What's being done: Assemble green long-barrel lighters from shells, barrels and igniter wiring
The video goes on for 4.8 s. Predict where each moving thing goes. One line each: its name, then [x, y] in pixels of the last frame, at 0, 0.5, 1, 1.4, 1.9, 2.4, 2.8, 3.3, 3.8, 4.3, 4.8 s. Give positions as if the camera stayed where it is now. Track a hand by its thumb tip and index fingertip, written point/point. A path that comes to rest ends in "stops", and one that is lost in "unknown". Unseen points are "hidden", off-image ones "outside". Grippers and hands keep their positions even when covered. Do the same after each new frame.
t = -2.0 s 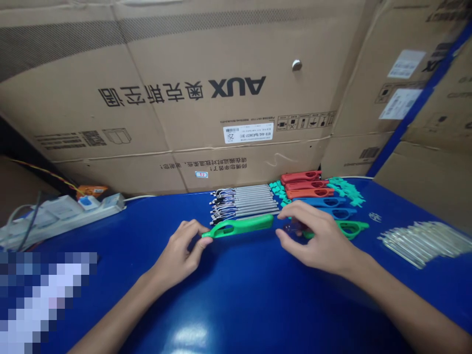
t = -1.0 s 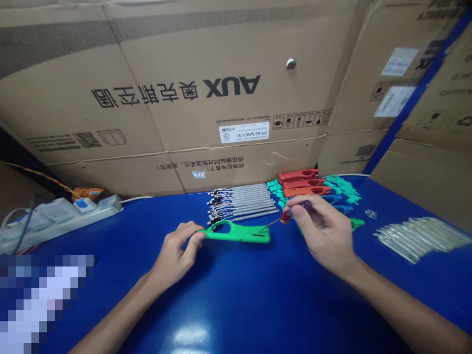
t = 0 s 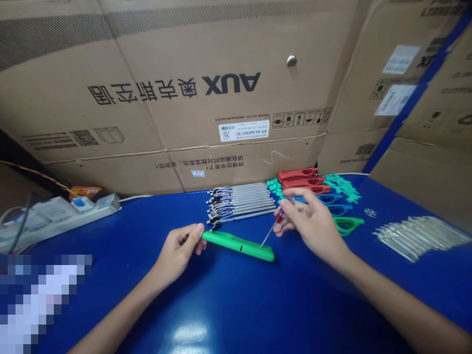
green lighter shell: [238, 245] [235, 255] [230, 225] [234, 229] [229, 211] [234, 232] [242, 249] [248, 268] [248, 263] [255, 277] [266, 260]
small screwdriver with clear and red handle: [278, 219] [269, 227] [280, 215] [274, 226] [282, 207] [274, 219] [264, 237] [240, 269] [233, 271] [247, 245] [314, 191]
left hand: [206, 226]/[201, 250] [205, 219]/[196, 251] [198, 215]/[196, 237] [200, 219]/[197, 242] [200, 218]/[201, 223] [204, 227]/[207, 224] [210, 234]/[215, 232] [220, 251]/[230, 250] [229, 254]/[234, 258] [257, 295]/[265, 277] [261, 260]/[257, 275]
right hand: [278, 201]/[283, 196] [266, 214]/[270, 210] [273, 212]/[284, 212] [266, 232]/[268, 229] [282, 206]/[288, 204] [274, 222]/[278, 217] [265, 238]/[264, 237] [247, 290]/[246, 271] [249, 271]/[260, 286] [242, 258]/[242, 264] [312, 200]/[313, 211]

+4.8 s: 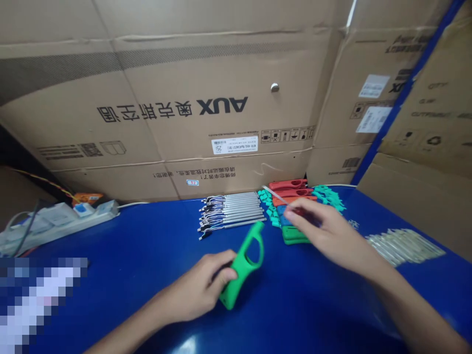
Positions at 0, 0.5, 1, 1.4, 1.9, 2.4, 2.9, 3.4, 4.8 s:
green lighter shell: [242, 266] [320, 260] [320, 251] [313, 255] stops
small screwdriver with clear and red handle: [288, 205] [400, 235] [378, 235] [318, 235] [235, 251] [240, 256] [250, 256] [246, 261] [244, 256]
left hand: [239, 266]/[237, 281] [316, 263]/[307, 260] [314, 253]/[306, 254] [271, 260]/[269, 262] [226, 252]/[231, 253] [220, 253]/[222, 264] [218, 253]/[221, 262] [219, 253]/[223, 255] [218, 255]/[220, 259]
right hand: [285, 213]/[287, 222] [386, 239]/[380, 243] [363, 238]/[361, 244] [315, 232]/[320, 248] [235, 255]/[233, 254] [244, 259]/[238, 261] [242, 262]/[243, 250] [245, 262]/[244, 264] [247, 257]/[241, 260]

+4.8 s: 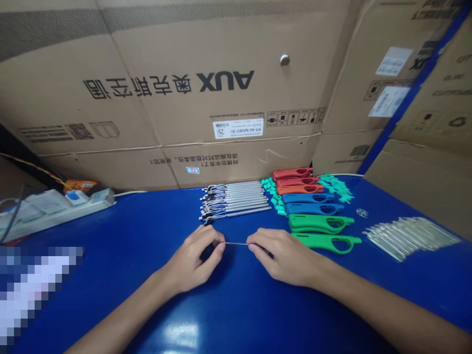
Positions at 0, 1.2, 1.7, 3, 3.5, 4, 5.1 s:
green lighter shell: [325, 242] [325, 242] [325, 242] [227, 241] [204, 230] [216, 239] [218, 250]
small screwdriver with clear and red handle: [249, 244] [250, 239] [379, 248] [260, 239] [258, 242] [261, 236] [266, 242]
left hand: [221, 243]/[224, 248] [220, 241]/[225, 238] [228, 251]/[235, 249] [220, 254]/[224, 225] [213, 236]/[206, 218] [214, 239]/[216, 238] [230, 262]/[228, 242]
right hand: [252, 245]/[245, 249] [255, 242]/[251, 246] [385, 243]/[381, 252] [263, 240]/[259, 246] [261, 241]/[257, 248] [263, 238]/[260, 243] [265, 242]/[263, 249]

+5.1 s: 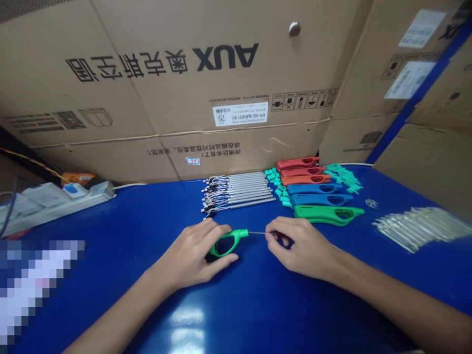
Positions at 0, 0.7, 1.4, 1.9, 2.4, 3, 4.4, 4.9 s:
green lighter shell: [221, 243] [224, 248] [224, 242] [197, 218] [209, 221] [247, 264] [252, 260] [249, 256]
green lighter shell half: hidden hidden [236, 251] [243, 235] stops
small screwdriver with clear and red handle: [271, 234] [268, 241] [267, 243] [266, 245] [263, 255] [266, 236] [275, 233] [274, 232]
left hand: [234, 255]/[232, 234] [238, 262]/[237, 241] [233, 255]/[235, 238] [192, 227]/[198, 200] [192, 226]/[196, 205] [228, 270]/[229, 245] [227, 249]/[226, 246] [221, 249]/[226, 247]
right hand: [270, 234]/[268, 242] [268, 243]/[266, 252] [269, 244]/[273, 256] [269, 245]/[270, 257] [268, 256]/[269, 266] [269, 237]/[267, 243] [277, 234]/[269, 231] [278, 234]/[269, 233]

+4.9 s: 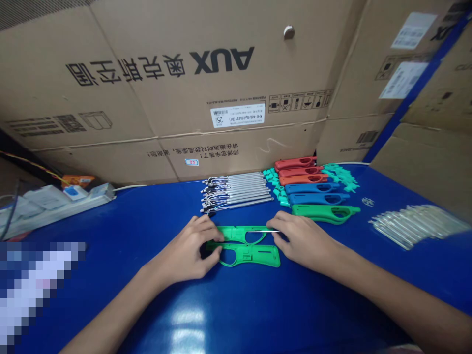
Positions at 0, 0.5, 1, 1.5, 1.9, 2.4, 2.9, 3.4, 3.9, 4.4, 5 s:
small screwdriver with clear and red handle: [271, 231] [270, 247] [272, 247] [273, 249] [273, 249] [273, 249] [272, 248] [269, 244] [268, 244] [265, 243] [263, 243]
right hand: [276, 233]/[267, 232] [267, 250]/[258, 243] [270, 247]/[264, 252] [274, 247]/[271, 254] [271, 246]/[263, 249] [269, 246]/[262, 248] [269, 245]/[264, 248] [269, 244]/[263, 247] [268, 245]/[260, 245] [267, 245]/[256, 243] [271, 246]/[255, 245]

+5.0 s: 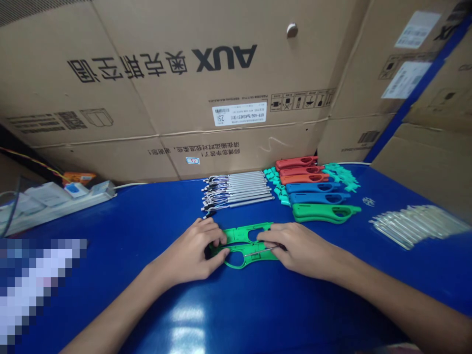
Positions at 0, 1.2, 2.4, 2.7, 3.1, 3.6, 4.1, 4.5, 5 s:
green lighter shell: [251, 254] [256, 266] [256, 255] stops
green lighter shell half: [243, 234] [247, 244] [243, 235] stops
small screwdriver with clear and red handle: [264, 242] [260, 234] [256, 227] stops
teal plastic trigger: hidden hidden hidden hidden [354, 180] [279, 190] [246, 245] [245, 247] [245, 250]
left hand: [228, 251]/[225, 251] [231, 259]/[232, 259] [229, 249]/[226, 249] [230, 244]/[227, 247] [228, 242]/[228, 246] [224, 236]/[227, 229] [234, 253]/[244, 244] [232, 248]/[241, 244] [232, 247]/[237, 250]
right hand: [272, 244]/[256, 243] [267, 235]/[257, 233] [314, 184]/[305, 180] [359, 164]/[359, 166] [353, 179]/[355, 174] [292, 188]/[290, 197] [260, 242]/[255, 247] [258, 249]/[256, 254] [257, 253]/[257, 260]

